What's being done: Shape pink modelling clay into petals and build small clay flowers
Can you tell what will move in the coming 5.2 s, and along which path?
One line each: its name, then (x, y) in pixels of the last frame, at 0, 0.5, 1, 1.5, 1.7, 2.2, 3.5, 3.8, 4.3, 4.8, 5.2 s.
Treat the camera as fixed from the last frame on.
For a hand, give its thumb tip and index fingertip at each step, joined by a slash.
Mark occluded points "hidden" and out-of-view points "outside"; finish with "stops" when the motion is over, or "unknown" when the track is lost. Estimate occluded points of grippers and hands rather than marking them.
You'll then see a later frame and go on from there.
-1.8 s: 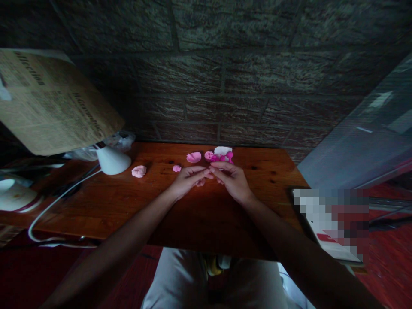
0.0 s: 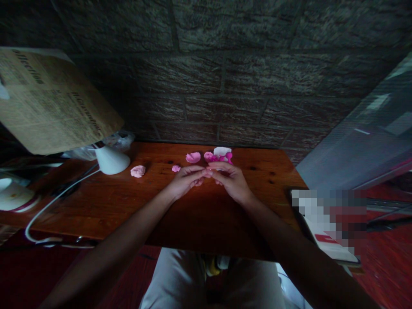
pink clay strip shaped into a petal: (209, 169) (208, 170) (207, 171) (207, 169) (208, 169) (207, 170) (206, 179) (207, 185) stops
tiny pink clay bit: hidden hidden hidden hidden hidden hidden hidden (187, 169) (187, 169) (189, 169) (202, 172)
left hand: (208, 174)/(210, 172) (207, 172)/(208, 169) (207, 173)/(207, 171) (208, 173)/(206, 169) (207, 174)/(206, 168) (206, 171)/(207, 166) (183, 166)/(180, 162) (184, 174)/(184, 172) (181, 168)/(183, 168) (187, 170)/(189, 172) (200, 174)/(200, 174)
right hand: (208, 173)/(207, 167) (211, 168)/(209, 163) (207, 171)/(204, 170) (207, 171)/(205, 170) (207, 171)/(204, 171) (207, 171)/(204, 170) (205, 178)/(203, 181) (213, 178)/(210, 180) (210, 178)/(206, 180) (209, 180)/(205, 183) (207, 177)/(203, 174)

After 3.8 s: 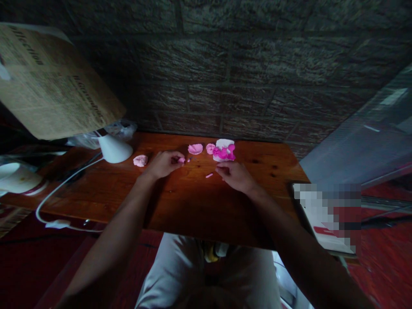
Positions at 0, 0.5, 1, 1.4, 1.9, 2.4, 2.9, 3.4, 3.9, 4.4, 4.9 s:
tiny pink clay bit: (189, 160) (189, 160) (191, 160) (204, 163) (209, 166) (208, 165) (208, 165) (208, 166) hidden hidden hidden
left hand: (186, 165)/(186, 163) (184, 159)/(186, 159) (189, 161)/(191, 163) (202, 165)/(202, 165) (206, 169)/(209, 166) (206, 167)/(208, 167) (207, 170)/(208, 168) (207, 168)/(205, 168) (203, 159)/(206, 156) (206, 162)/(205, 165) (213, 172)/(211, 165)
right hand: (215, 170)/(212, 172) (212, 170)/(208, 171) (211, 172)/(207, 174) (209, 168)/(205, 165) (207, 169)/(204, 167) (207, 167)/(205, 163) (208, 169)/(205, 167) (210, 172)/(206, 170) (212, 162)/(210, 162) stops

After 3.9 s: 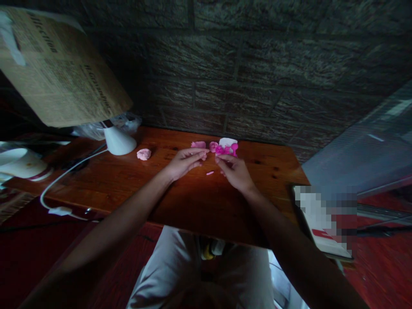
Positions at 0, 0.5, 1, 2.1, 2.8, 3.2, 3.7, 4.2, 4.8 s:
pink clay strip shaped into a petal: (210, 173) (210, 173) (210, 173) (214, 161) (213, 160) hidden hidden hidden (213, 161)
left hand: (206, 156)/(209, 153) (209, 159)/(207, 162) (215, 168)/(213, 162) (211, 165)/(213, 164) (211, 163)/(212, 163) stops

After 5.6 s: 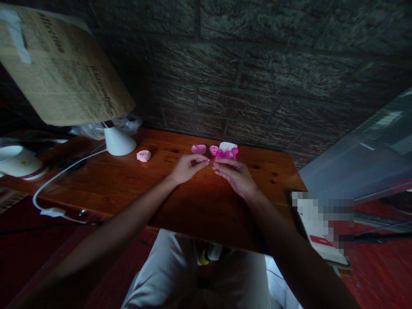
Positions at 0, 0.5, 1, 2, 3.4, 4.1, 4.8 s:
left hand: (210, 164)/(210, 163) (210, 163)/(210, 163) (210, 163)/(210, 163) (209, 164)/(211, 155) stops

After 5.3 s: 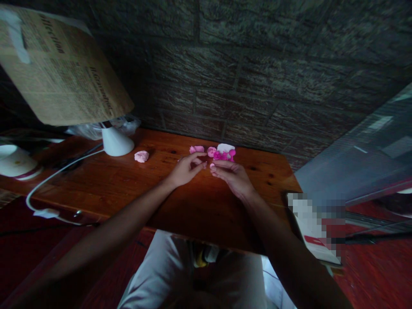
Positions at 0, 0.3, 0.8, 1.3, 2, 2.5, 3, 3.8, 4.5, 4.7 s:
left hand: (206, 165)/(208, 155) (206, 165)/(209, 155) (207, 163)/(207, 162) (209, 164)/(208, 163) (208, 164)/(208, 160) (207, 166)/(210, 163) (211, 168)/(211, 169) stops

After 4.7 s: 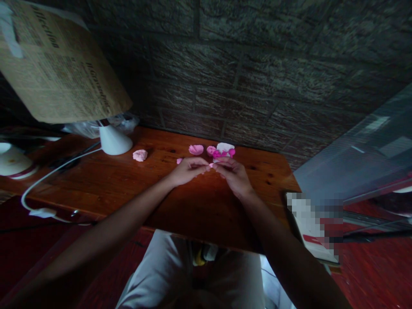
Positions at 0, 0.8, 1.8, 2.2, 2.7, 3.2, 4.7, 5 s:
left hand: (211, 169)/(210, 170) (210, 166)/(211, 165) (210, 167)/(211, 162) (210, 166)/(210, 163) (210, 165)/(210, 163) (210, 168)/(211, 163) (209, 163)/(209, 159) (211, 165)/(211, 165)

